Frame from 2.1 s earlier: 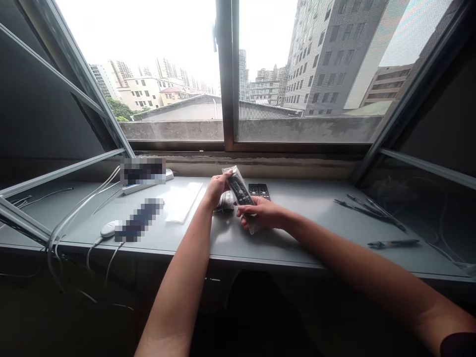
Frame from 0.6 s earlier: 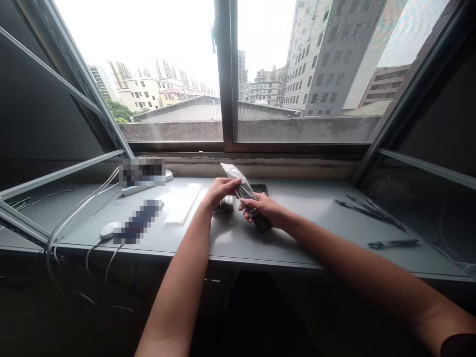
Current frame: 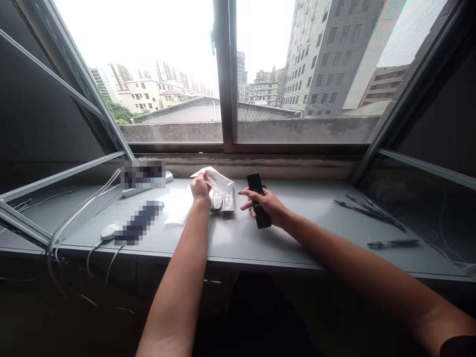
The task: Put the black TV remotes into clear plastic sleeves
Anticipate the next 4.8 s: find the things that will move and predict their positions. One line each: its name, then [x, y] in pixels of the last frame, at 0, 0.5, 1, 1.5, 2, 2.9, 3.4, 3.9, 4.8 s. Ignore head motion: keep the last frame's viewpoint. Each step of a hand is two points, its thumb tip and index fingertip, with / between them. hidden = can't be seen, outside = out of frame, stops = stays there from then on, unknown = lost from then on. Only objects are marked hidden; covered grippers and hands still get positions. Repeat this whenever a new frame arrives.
black TV remote: [258, 200] [253, 213] [252, 223] [252, 225] [254, 221] [252, 219] [252, 219] [251, 214] [255, 189]
clear plastic sleeve: [217, 180] [233, 183] [224, 193] [221, 196] [225, 190] [184, 196] [184, 202] [188, 200] [183, 202]
left hand: [205, 172]/[206, 172] [236, 176]/[240, 180] [221, 173]/[225, 173] [214, 173]/[217, 172] [219, 170]/[225, 173] [191, 190]/[187, 182] [188, 191]/[180, 183] [198, 201]/[190, 192] [230, 169]/[233, 175]
right hand: [244, 192]/[244, 194] [239, 212]/[229, 206] [240, 229]/[225, 225] [242, 233]/[226, 230] [244, 228]/[227, 223] [241, 223]/[225, 216] [241, 224]/[226, 218] [240, 213]/[227, 208] [256, 182]/[247, 187]

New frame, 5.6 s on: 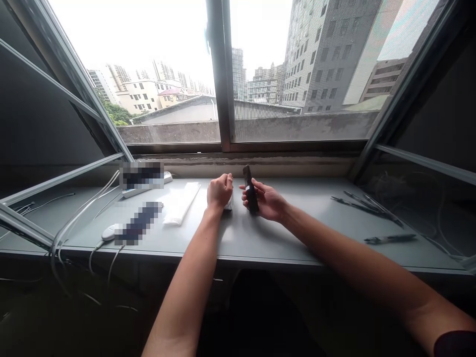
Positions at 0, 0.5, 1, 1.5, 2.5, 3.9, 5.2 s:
right hand: [252, 180]/[244, 184] [256, 181]/[245, 185] [250, 186]/[246, 184] [256, 180]/[246, 182] [253, 182]/[245, 183] [242, 196]/[240, 189] [253, 183]/[245, 185]

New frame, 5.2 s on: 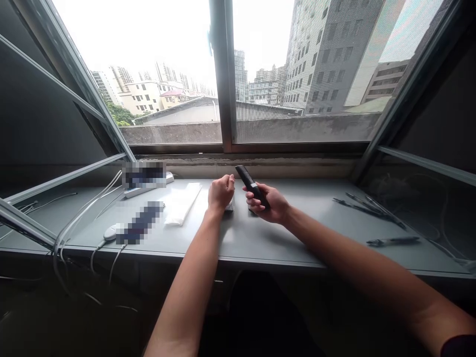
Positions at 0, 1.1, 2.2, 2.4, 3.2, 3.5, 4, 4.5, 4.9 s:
black TV remote: [253, 188] [251, 185] [241, 199] [236, 197] [239, 198] [240, 197] [239, 193] [245, 194] [244, 194]
left hand: [232, 177]/[235, 184] [232, 177]/[234, 184] [232, 172]/[235, 180] [227, 174]/[230, 180] [230, 183]/[231, 190] [229, 182]/[229, 189] [225, 181]/[226, 186] stops
right hand: [254, 184]/[247, 185] [247, 192]/[249, 182] [237, 200]/[238, 208] [234, 204]/[237, 217] [238, 205]/[236, 217] [235, 211]/[236, 220] [238, 214]/[231, 205] [239, 213]/[232, 202] [238, 214]/[233, 201]

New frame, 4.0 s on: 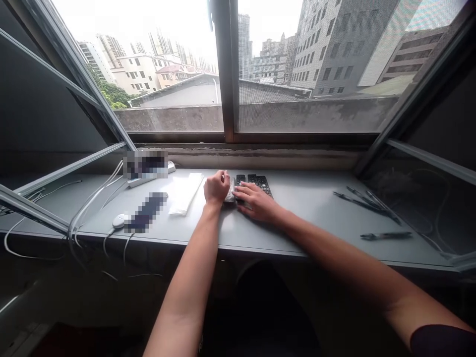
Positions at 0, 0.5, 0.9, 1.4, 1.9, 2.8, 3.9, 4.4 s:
black TV remote: [231, 193] [231, 193] [231, 193] [231, 193] [231, 190] [236, 185] [237, 180] [232, 188]
clear plastic sleeve: [231, 193] [231, 193] [231, 193] [231, 193] [231, 190] [236, 185] [237, 180] [232, 189]
left hand: [226, 173]/[228, 178] [226, 172]/[228, 177] [225, 173]/[227, 178] [223, 178]/[225, 180] [223, 177]/[225, 179] [230, 169]/[232, 176] [237, 170]/[230, 161] [223, 162]/[231, 166]
right hand: [239, 206]/[232, 197] [239, 204]/[233, 194] [239, 206]/[234, 193] [234, 207]/[231, 203] [236, 200]/[232, 205] [244, 191]/[244, 191] [236, 189]/[234, 192] [233, 204]/[233, 204]

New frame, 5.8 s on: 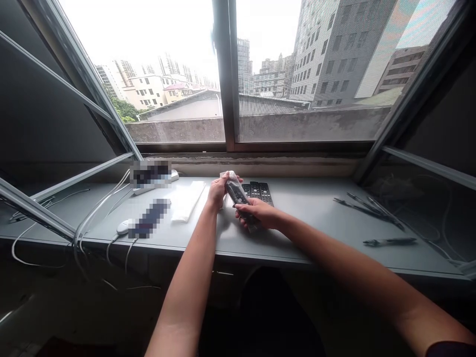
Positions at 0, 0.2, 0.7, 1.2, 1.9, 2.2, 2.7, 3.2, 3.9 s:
black TV remote: [240, 198] [243, 198] [248, 203] [251, 206] [259, 199] [252, 212] [252, 225] [252, 218] [251, 225]
clear plastic sleeve: [239, 194] [239, 193] [240, 186] [236, 180] [214, 180] [223, 178] [222, 195] [228, 183] [188, 196]
left hand: [229, 171]/[237, 178] [233, 173]/[240, 180] [238, 177]/[242, 185] [236, 176]/[241, 182] [205, 172]/[212, 172] [220, 171]/[230, 173] [216, 173]/[222, 169] [222, 174]/[225, 173] [191, 187]/[187, 184]
right hand: [235, 207]/[238, 207] [236, 203]/[240, 205] [237, 202]/[240, 203] [237, 201]/[241, 201] [247, 187]/[243, 183] [235, 209]/[228, 202] [236, 231]/[227, 228] [236, 222]/[227, 218] [238, 233]/[226, 226]

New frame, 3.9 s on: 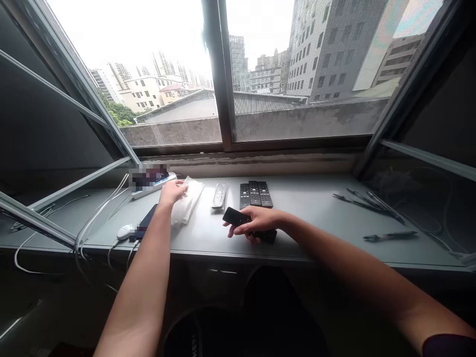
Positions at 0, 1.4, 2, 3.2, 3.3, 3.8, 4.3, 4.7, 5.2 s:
black TV remote: [249, 225] [249, 192] [258, 167] [247, 183] [247, 184] [246, 187] [249, 183] [248, 185] [257, 176]
left hand: [190, 188]/[185, 186] [236, 164]/[250, 174] [230, 169]/[251, 179] [230, 177]/[239, 182] stops
right hand: [237, 234]/[225, 227] [250, 177]/[241, 188] [266, 154]/[252, 161] [249, 176]/[240, 179] [248, 175]/[238, 179] [249, 176]/[239, 176] [251, 173]/[244, 178] [252, 175]/[241, 177] [262, 168]/[249, 170]

